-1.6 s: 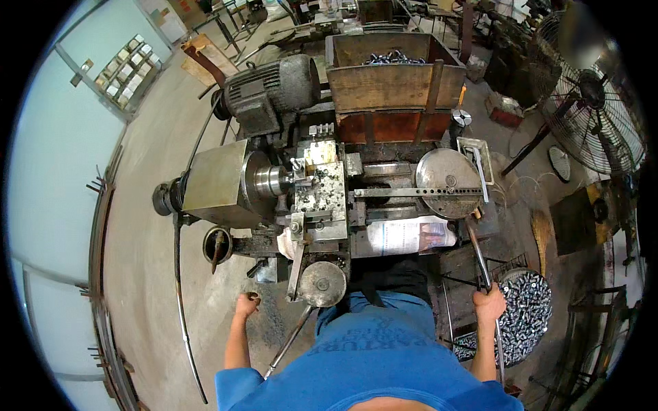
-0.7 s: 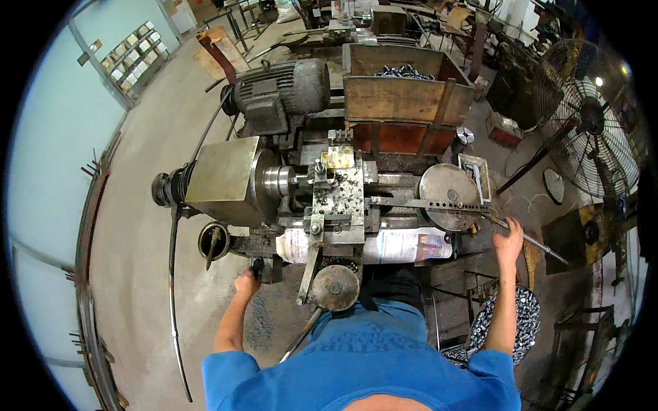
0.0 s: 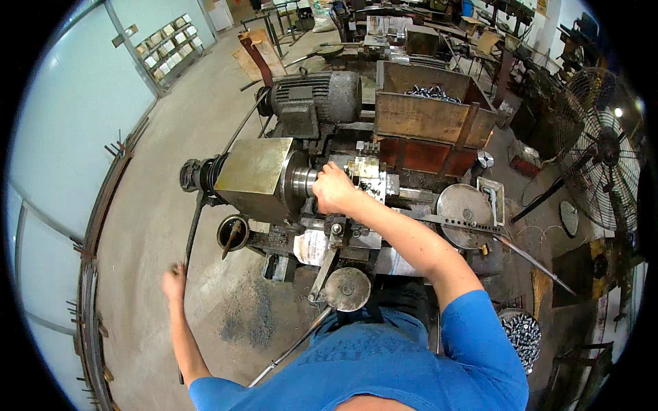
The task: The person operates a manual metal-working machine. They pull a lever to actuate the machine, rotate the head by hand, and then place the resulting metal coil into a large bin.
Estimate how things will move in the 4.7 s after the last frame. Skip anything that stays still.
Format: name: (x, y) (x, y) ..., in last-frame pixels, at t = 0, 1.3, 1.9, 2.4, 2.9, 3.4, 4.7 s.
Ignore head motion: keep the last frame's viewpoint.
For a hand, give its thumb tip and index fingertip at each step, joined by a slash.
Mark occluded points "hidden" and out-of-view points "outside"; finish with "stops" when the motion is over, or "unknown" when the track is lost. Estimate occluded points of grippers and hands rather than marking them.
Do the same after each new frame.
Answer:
silver feed lever on round disc: (537, 263) (537, 263) (537, 263) (537, 263) (537, 263) (537, 263) (490, 317)
long dark clamping lever: (185, 277) (199, 211) (205, 262) (210, 284) (202, 284) (180, 287) (180, 287)
sliding lathe tool carriage: (365, 200) (365, 200) (365, 200) (365, 200) (365, 200) (365, 200) (348, 209)
small steel workpiece: hidden (508, 316) (522, 282) (328, 178) (326, 176) (328, 182) (328, 182)
left hand: (187, 264)/(180, 264) (210, 258)/(209, 265) (216, 261)/(215, 264) (219, 290)/(210, 291) (194, 295)/(192, 294) (227, 272)/(225, 269) (260, 294)/(259, 290)
right hand: (330, 201)/(329, 195) (498, 322)/(502, 320) (512, 296)/(512, 286) (336, 202)/(337, 190) (325, 192)/(327, 187) (357, 209)/(353, 197) (483, 331)/(495, 325)

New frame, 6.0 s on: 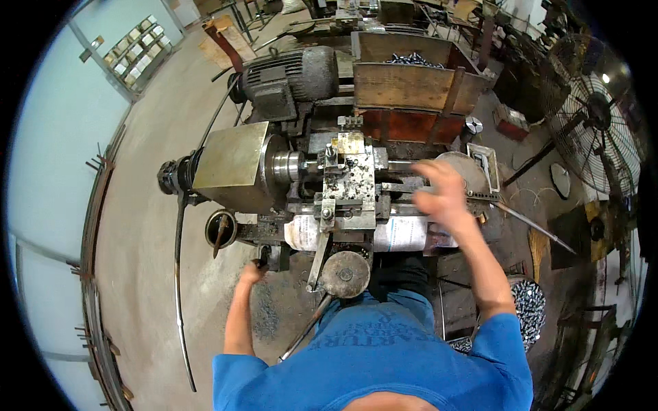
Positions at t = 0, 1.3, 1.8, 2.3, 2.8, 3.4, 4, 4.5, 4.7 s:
long dark clamping lever: (178, 296) (199, 269) (197, 247) (206, 225) (201, 244) (197, 265) (198, 289) (190, 284) (161, 282)
small steel workpiece: hidden hidden hidden hidden (499, 290) (511, 271) (317, 156) (321, 156) (316, 161)
left hand: (265, 266)/(257, 263) (211, 268)/(210, 272) (203, 263)/(203, 266) (209, 267)/(205, 263) (207, 255)/(209, 256) (207, 264)/(209, 268) (217, 293)/(205, 291) (198, 296)/(194, 292) (167, 287)/(166, 286)
right hand: (425, 197)/(426, 172) (420, 121)/(414, 91) (518, 282)/(521, 281) (501, 296)/(503, 296) (503, 295)/(506, 294) (505, 275)/(508, 270) (322, 185)/(322, 173) (312, 178)/(313, 172) (308, 186)/(306, 177)

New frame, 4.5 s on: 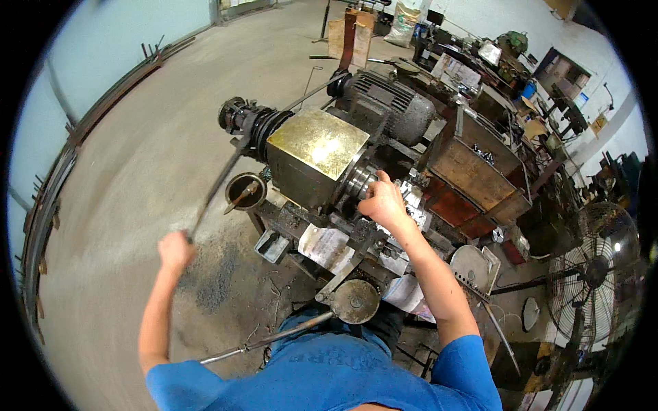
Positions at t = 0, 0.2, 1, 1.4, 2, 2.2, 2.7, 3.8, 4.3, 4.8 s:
silver feed lever on round disc: (503, 337) (503, 337) (503, 337) (503, 337) (495, 338) (468, 360) (450, 364) (505, 337) stops
long dark clamping lever: (195, 226) (162, 203) (187, 233) (187, 233) (187, 233) (187, 233) (187, 233) (187, 233) (206, 221) (218, 216)
small black switch handle: (265, 244) (265, 244) (265, 244) (264, 240) (252, 235) (252, 235) (252, 235) (252, 243) (267, 242) (267, 242)
small steel workpiece: (374, 186) (370, 189) (363, 189) (363, 189) (363, 189) (363, 189) (363, 189) (363, 189) (358, 184) (445, 161)
left hand: (183, 238)/(181, 232) (155, 209)/(155, 208) (197, 216)/(192, 207) (264, 247)/(261, 241) (236, 253)/(230, 248) (230, 272)/(226, 267) (241, 255)/(243, 245) (254, 251)/(250, 245) (201, 222)/(187, 218) (213, 222)/(211, 221)
right hand: (371, 203)/(373, 198) (368, 209)/(370, 199) outside/(401, 397) (452, 403)/(460, 375) (487, 342)/(493, 339) (462, 362)/(470, 360) (441, 367)/(451, 367) (459, 274)/(467, 256) (366, 207)/(366, 202) (447, 179)/(453, 171)

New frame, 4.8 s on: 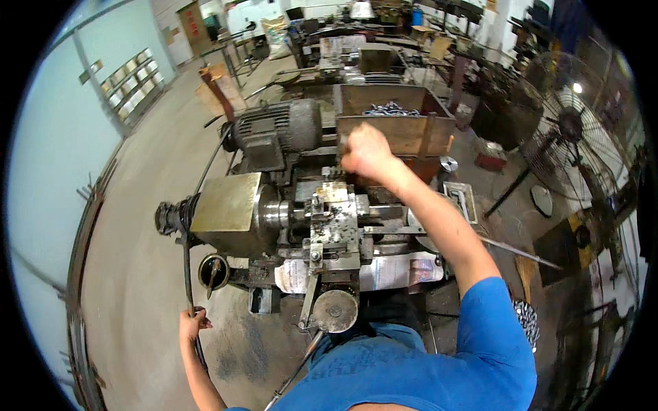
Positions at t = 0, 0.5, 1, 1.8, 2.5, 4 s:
long dark clamping lever: (190, 306) (196, 285) (186, 296) (196, 313) (201, 330) (172, 331)
small steel workpiece: hidden hidden (484, 309) (397, 225) (307, 199) (298, 214)
left hand: (203, 311)/(203, 311) (198, 306)/(199, 305) (192, 308)/(192, 311) (205, 309)/(205, 311) (209, 333)/(202, 336) (246, 315)/(240, 309)
right hand: (347, 162)/(349, 151) (498, 258)/(505, 246) (487, 310)/(492, 310) (410, 253)/(395, 237) (297, 223)/(300, 215) (510, 260)/(516, 249)

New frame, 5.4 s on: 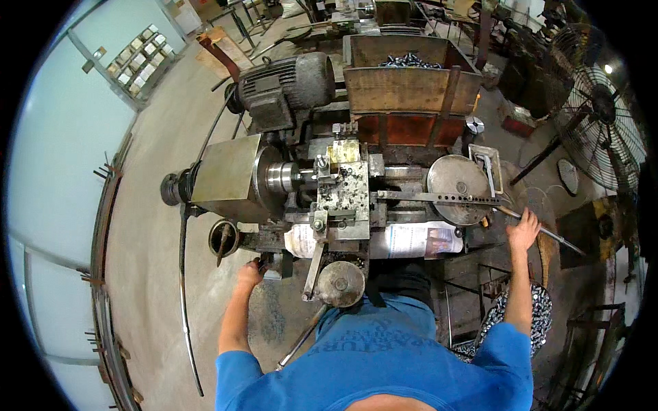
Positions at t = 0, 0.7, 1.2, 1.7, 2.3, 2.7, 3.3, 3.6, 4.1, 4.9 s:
long dark clamping lever: (183, 303) (183, 303) (200, 294) (200, 283) (192, 263) (191, 267) (195, 268) (202, 294) stops
small steel workpiece: (305, 176) (305, 176) (304, 172) (363, 89) hidden hidden hidden hidden hidden hidden
small steel workpiece: hidden hidden hidden hidden hidden hidden (508, 294) (521, 279) (372, 230) (302, 173)
left hand: (266, 266)/(255, 264) (260, 275)/(254, 272) (209, 294)/(200, 302) (212, 287)/(213, 285) (206, 280)/(209, 281) (200, 278)/(201, 279) (202, 280)/(202, 276) (203, 285)/(192, 274) (360, 227)/(379, 240) (215, 257)/(210, 240)
right hand: (515, 229)/(529, 209) (387, 203)/(381, 177) (306, 195)/(307, 188) (366, 119)/(362, 100) (523, 264)/(529, 253) (504, 299)/(508, 297) (506, 300)/(510, 296) (516, 283)/(520, 274) (395, 264)/(375, 238) (319, 197)/(318, 185)

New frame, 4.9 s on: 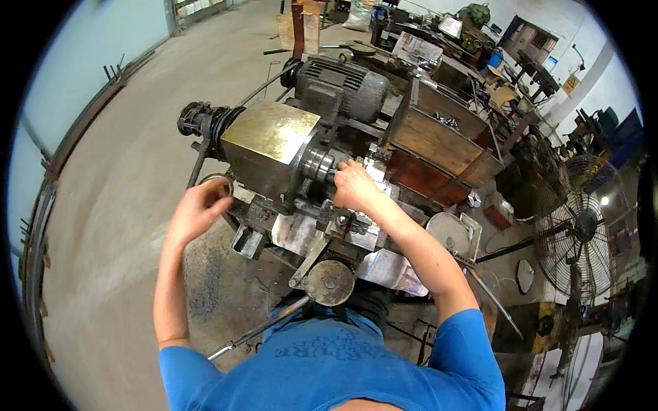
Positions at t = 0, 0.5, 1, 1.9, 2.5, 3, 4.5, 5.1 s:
silver feed lever on round disc: (498, 303) (498, 303) (498, 303) (477, 321) (446, 338) (494, 305) (505, 305) (505, 305)
long dark clamping lever: (190, 185) (173, 249) (146, 231) (146, 231) (146, 231) (146, 231) (177, 215) (175, 200)
sliding lathe tool carriage: (362, 206) (362, 206) (362, 206) (334, 202) (331, 201) (336, 202) (359, 202) (359, 202)
small steel workpiece: (338, 170) (336, 166) (340, 173) (340, 173) (340, 173) (340, 173) (412, 129) hidden
left hand: (227, 203)/(227, 185) (171, 261)/(166, 257) (165, 219)/(159, 213) (211, 265)/(207, 258) (223, 255)/(220, 250) (246, 240)/(235, 239) (186, 223)/(185, 223) (177, 210)/(175, 211)
right hand: (343, 197)/(345, 187) (333, 178)/(340, 174) (348, 182)/(349, 174) (468, 326)/(475, 324) (436, 345)/(445, 343) (480, 299)/(494, 291) (412, 149)/(414, 140) (481, 316)/(483, 310)

